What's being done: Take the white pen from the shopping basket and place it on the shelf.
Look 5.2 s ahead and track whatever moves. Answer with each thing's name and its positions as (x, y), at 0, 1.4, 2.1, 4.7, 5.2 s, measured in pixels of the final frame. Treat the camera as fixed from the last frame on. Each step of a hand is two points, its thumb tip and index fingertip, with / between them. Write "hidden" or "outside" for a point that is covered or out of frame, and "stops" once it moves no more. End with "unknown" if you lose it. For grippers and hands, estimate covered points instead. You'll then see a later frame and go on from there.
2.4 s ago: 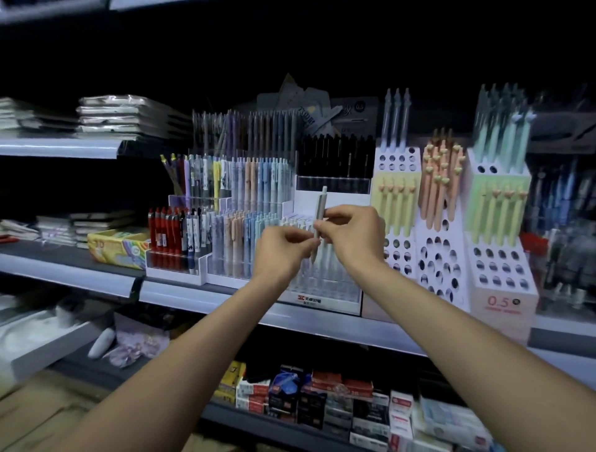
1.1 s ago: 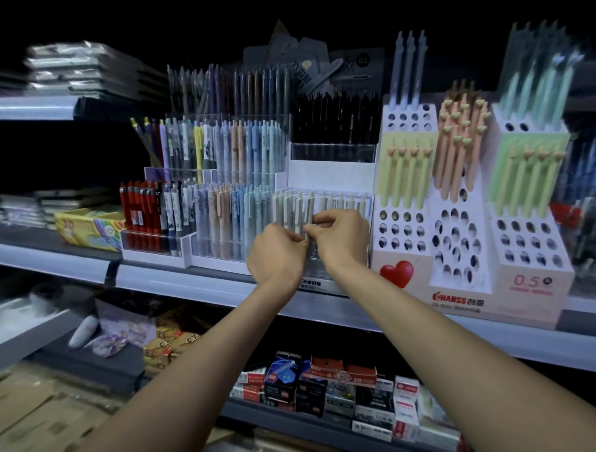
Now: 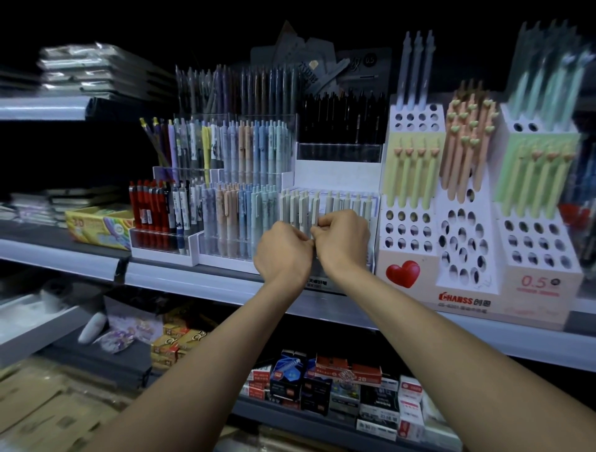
left hand: (308, 236)/(310, 246) (327, 294)/(296, 233) outside/(430, 392) unknown
right hand: (321, 231)/(322, 245) (360, 308)/(388, 217) outside/(539, 425) unknown

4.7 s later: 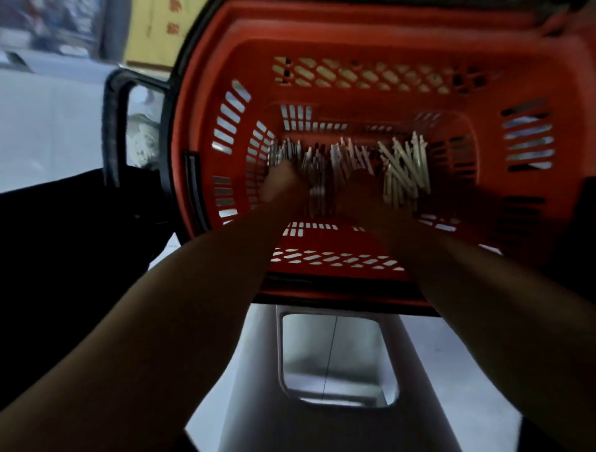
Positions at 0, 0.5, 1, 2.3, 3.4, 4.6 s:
white pen: hidden (291, 155) (205, 442) hidden hidden hidden
white pen: hidden (351, 153) (571, 344) hidden hidden hidden

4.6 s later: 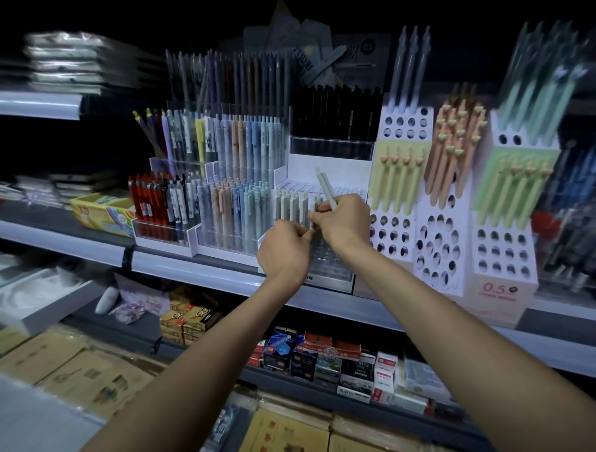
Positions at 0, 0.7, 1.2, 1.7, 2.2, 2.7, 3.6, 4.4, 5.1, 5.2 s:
white pen: (329, 193) (336, 218) (342, 239) (328, 203) (325, 207) (324, 223) (321, 223) (321, 223) hidden hidden
left hand: (310, 230)/(307, 246) (303, 237)/(302, 245) (340, 253)/(334, 250) (330, 217)/(330, 220) (323, 220)/(321, 230) (322, 234)/(319, 249) (314, 240)/(316, 253) (307, 247)/(312, 243) (340, 330)/(292, 248) (354, 376)/(298, 270)
right hand: (312, 213)/(319, 213) (347, 210)/(354, 220) (341, 231)/(343, 232) (333, 205)/(330, 198) (324, 203)/(325, 202) (326, 224)/(331, 232) (326, 227)/(330, 237) (323, 237)/(338, 221) (373, 343)/(412, 252) (396, 383)/(435, 275)

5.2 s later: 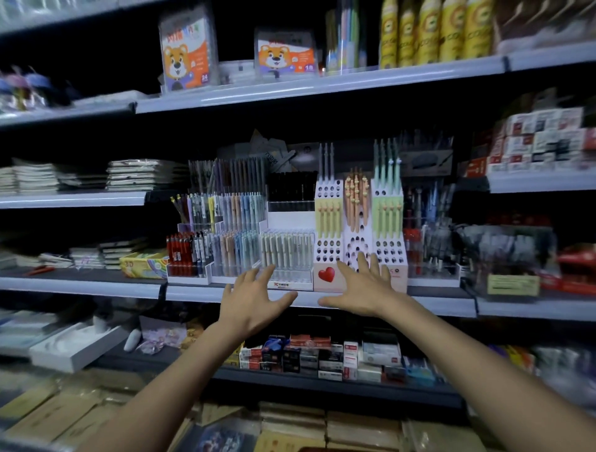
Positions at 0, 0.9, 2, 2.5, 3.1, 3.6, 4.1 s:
left hand: (296, 291)/(274, 263) (363, 450)/(345, 413) unknown
right hand: (318, 300)/(339, 259) outside/(394, 426) unknown

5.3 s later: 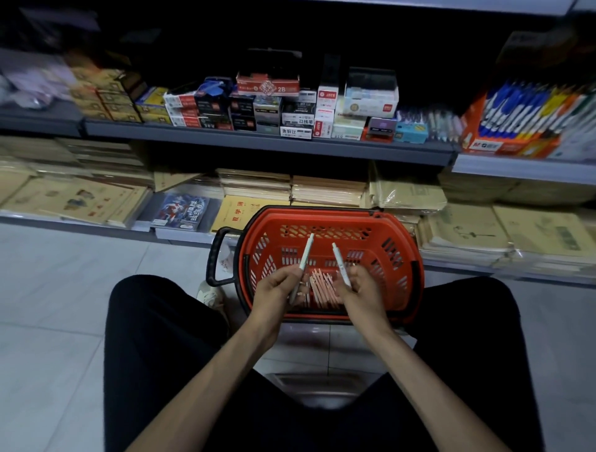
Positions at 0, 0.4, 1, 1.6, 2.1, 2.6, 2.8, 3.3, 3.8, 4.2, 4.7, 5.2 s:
white pen: (302, 267) (284, 222) (209, 1) outside outside outside outside outside outside outside outside outside
white pen: (343, 268) (316, 186) outside outside outside outside outside outside outside outside outside outside
left hand: (299, 272)/(308, 272) (283, 222)/(295, 219) (212, 10)/(222, 10) outside outside outside outside outside outside outside outside outside
right hand: (335, 282)/(335, 279) (288, 199)/(291, 190) outside outside outside outside outside outside outside outside outside outside

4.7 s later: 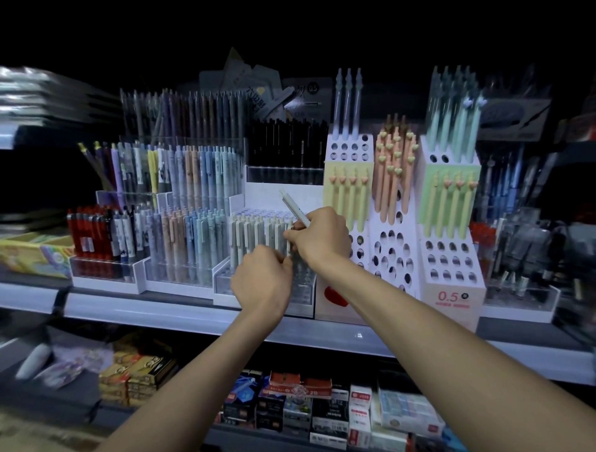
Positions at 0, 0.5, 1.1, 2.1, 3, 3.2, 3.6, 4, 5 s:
white pen: (298, 212) (324, 202) (318, 270) (302, 227) (300, 249) stops
left hand: (286, 256)/(283, 274) (269, 276)/(260, 290) (312, 279)/(321, 281) (304, 240)/(301, 244) (291, 267)/(295, 282) (290, 269)/(293, 284) (292, 266)/(295, 277) (292, 266)/(292, 279) (301, 276)/(289, 253)
right hand: (289, 231)/(298, 234) (316, 225)/(323, 232) (316, 253)/(312, 245) (298, 210)/(305, 207) (297, 235)/(303, 227) (295, 236)/(302, 228) (295, 234)/(303, 228) (296, 235)/(303, 228) (317, 242)/(324, 210)

